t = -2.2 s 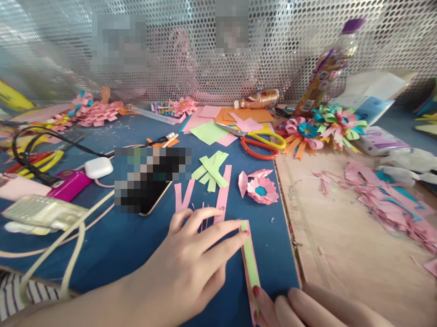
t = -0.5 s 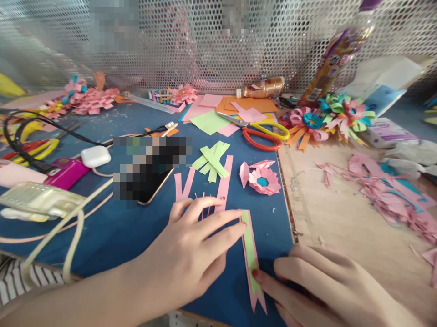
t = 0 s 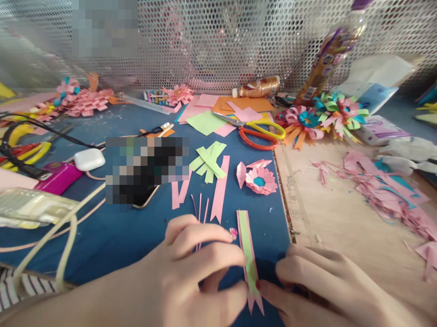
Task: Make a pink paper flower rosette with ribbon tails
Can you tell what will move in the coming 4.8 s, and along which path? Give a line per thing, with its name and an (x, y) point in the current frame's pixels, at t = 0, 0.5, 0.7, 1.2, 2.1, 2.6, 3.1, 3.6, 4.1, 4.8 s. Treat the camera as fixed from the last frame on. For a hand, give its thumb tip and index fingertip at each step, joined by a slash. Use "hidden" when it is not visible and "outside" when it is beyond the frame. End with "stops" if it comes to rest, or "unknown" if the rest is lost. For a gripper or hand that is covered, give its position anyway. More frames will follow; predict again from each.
pink and green paper ribbon tail: (249, 257) (248, 256) (249, 256) (248, 255) (247, 252) (247, 250) stops
left hand: (224, 268)/(249, 285) (232, 285)/(248, 299) (227, 278)/(247, 295) (237, 285)/(250, 293) (242, 282)/(249, 267) (240, 278)/(249, 262) (238, 280)/(246, 256) (237, 268)/(247, 258) (231, 264)/(247, 268) (242, 275)/(254, 272)
right hand: (277, 290)/(271, 295) (273, 286)/(292, 308) (273, 289)/(284, 301) (270, 266)/(270, 286) (266, 243)/(270, 263) (259, 227)/(252, 233) (261, 223)/(242, 217) (259, 224)/(240, 217) (261, 236)/(255, 246) (264, 233)/(261, 246)

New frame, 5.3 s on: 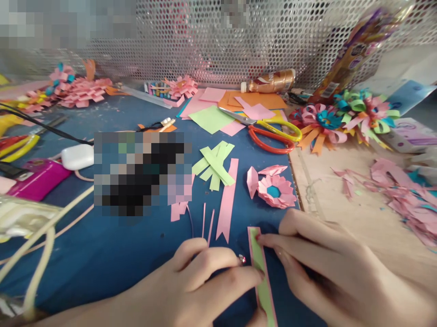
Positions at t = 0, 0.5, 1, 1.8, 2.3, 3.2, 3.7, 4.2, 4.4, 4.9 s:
pink and green paper ribbon tail: (262, 278) (262, 281) (262, 280) (262, 279) (262, 282) (264, 282) (264, 286) (258, 296) (259, 298) (256, 291)
left hand: (251, 318)/(264, 299) (262, 325)/(275, 315) (246, 326)/(258, 296) (247, 301)/(258, 294) (236, 314)/(265, 300) (235, 315)/(261, 290) outside outside/(196, 294) (231, 314)/(254, 278) (227, 310)/(256, 274)
right hand: (287, 260)/(282, 278) (281, 262)/(274, 269) (278, 259)/(261, 252) (281, 272)/(293, 298) (308, 296)/(285, 275) (296, 294)/(302, 308) (294, 307)/(288, 309) (312, 307)/(308, 321) (307, 314)/(299, 322) (289, 322)/outside

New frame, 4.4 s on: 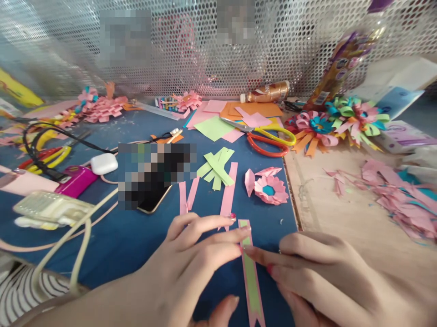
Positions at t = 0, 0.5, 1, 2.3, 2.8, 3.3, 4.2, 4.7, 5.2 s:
left hand: (228, 282)/(245, 251) (226, 282)/(248, 252) (242, 306)/(246, 256) (248, 313)/(254, 256) (249, 322)/(253, 257) (241, 316)/(252, 260) (245, 319)/(252, 260) (262, 299)/(255, 269) (266, 186)/(263, 188)
right hand: (288, 281)/(283, 288) (277, 292)/(286, 306) (279, 307)/(277, 304) (283, 316)/(266, 312) unknown

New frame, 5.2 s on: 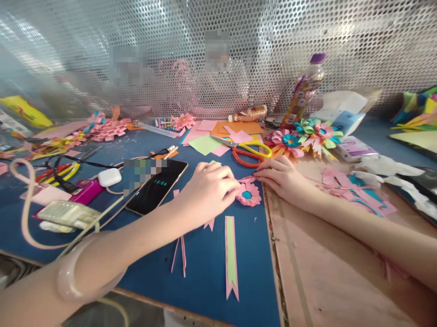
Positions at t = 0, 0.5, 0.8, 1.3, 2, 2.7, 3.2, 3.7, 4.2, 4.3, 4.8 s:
folded pink paper petal: (233, 183) (235, 178) (237, 175) (243, 181) (247, 186) (247, 185) hidden hidden hidden hidden hidden
folded pink paper petal: (247, 180) (250, 177) (253, 169) (256, 176) (258, 180) (256, 178) (257, 179) (259, 180) (258, 184) stops
left hand: (239, 191)/(240, 193) (240, 175)/(237, 181) (242, 172)/(245, 176) (251, 178)/(251, 184) (253, 180)/(255, 184) (250, 177)/(251, 183) (250, 183)/(251, 185) (254, 188)/(255, 190) (251, 190)/(255, 193) stops
right hand: (261, 178)/(253, 178) (263, 177)/(254, 175) (269, 171)/(260, 165) (267, 174)/(261, 181) (264, 181)/(261, 189) (271, 173)/(266, 174) (271, 179)/(265, 180) (271, 179)/(264, 180) (269, 183)/(263, 184) (269, 184)/(263, 184) (271, 184)/(263, 187)

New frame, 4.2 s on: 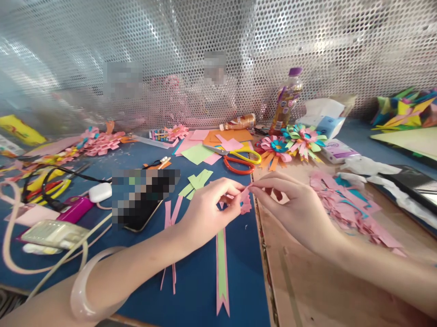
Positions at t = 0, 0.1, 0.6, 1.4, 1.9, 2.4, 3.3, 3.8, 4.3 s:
pink paper flower with blue center: (245, 206) (245, 206) (245, 206) (237, 203) (239, 204) (236, 195) (245, 191) (243, 189) (239, 188)
folded pink paper petal: (245, 193) (245, 193) (245, 193) (252, 182) (251, 189) (248, 188) hidden hidden hidden
left hand: (239, 199)/(242, 202) (238, 199)/(243, 203) (238, 200)/(244, 205) (235, 201)/(231, 198) (239, 196)/(240, 197) (236, 189)/(236, 191) (240, 194)/(248, 177) (238, 193)/(247, 178) (238, 192)/(245, 179)
right hand: (255, 191)/(250, 192) (255, 192)/(250, 192) (256, 192)/(250, 196) (261, 177)/(255, 183) (260, 181)/(256, 189) (257, 181)/(254, 193) (257, 183)/(253, 196) (261, 184)/(251, 167) (252, 193)/(240, 188)

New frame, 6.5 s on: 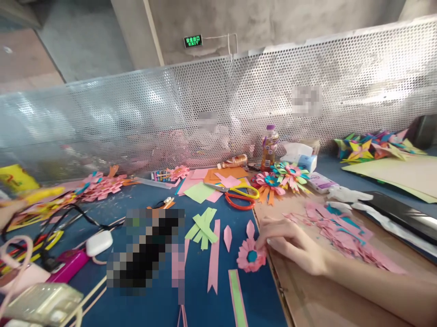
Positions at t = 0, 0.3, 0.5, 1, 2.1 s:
yellow hot glue gun: hidden (81, 138) (148, 134) (250, 172) (241, 176)
right hand: (269, 241)/(262, 260) (269, 246)/(255, 250) (269, 224)/(255, 225) (236, 178)/(235, 180) (234, 195)/(236, 198)

